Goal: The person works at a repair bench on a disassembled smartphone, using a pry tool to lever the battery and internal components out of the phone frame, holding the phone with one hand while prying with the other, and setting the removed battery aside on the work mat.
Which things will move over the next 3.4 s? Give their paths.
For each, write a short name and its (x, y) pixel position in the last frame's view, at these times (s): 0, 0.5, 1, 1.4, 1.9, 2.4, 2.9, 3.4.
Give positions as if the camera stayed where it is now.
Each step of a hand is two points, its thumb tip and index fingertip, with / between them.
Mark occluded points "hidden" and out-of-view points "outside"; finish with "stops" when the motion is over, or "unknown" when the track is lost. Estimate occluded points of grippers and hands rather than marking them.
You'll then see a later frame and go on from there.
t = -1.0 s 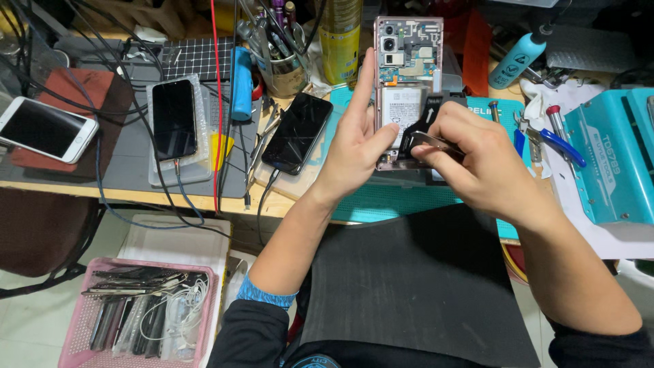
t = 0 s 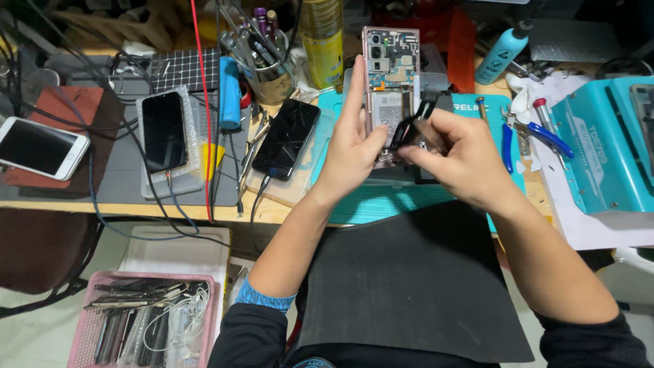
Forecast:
opened pink smartphone frame: (391, 94) (383, 110) (326, 110) (309, 116) (335, 109) (351, 132) (365, 139) (363, 142)
black flex cable: (411, 123) (432, 98) (397, 111) (398, 122) (391, 150) (391, 150) hidden hidden
flat metal pry tool: (429, 136) (464, 106) (420, 105) (418, 105) (415, 119) (428, 99) (418, 118) hidden
left hand: (386, 128)/(359, 58) (375, 137)/(355, 71) (323, 134)/(297, 76) (304, 137)/(278, 83) (332, 132)/(311, 82) (353, 132)/(350, 106) (364, 147)/(349, 109) (361, 153)/(345, 128)
right hand: (406, 154)/(410, 140) (430, 123)/(439, 121) (397, 119)/(412, 112) (400, 124)/(410, 109) (405, 128)/(412, 122) (426, 116)/(430, 100) (409, 135)/(415, 114) (382, 130)/(390, 122)

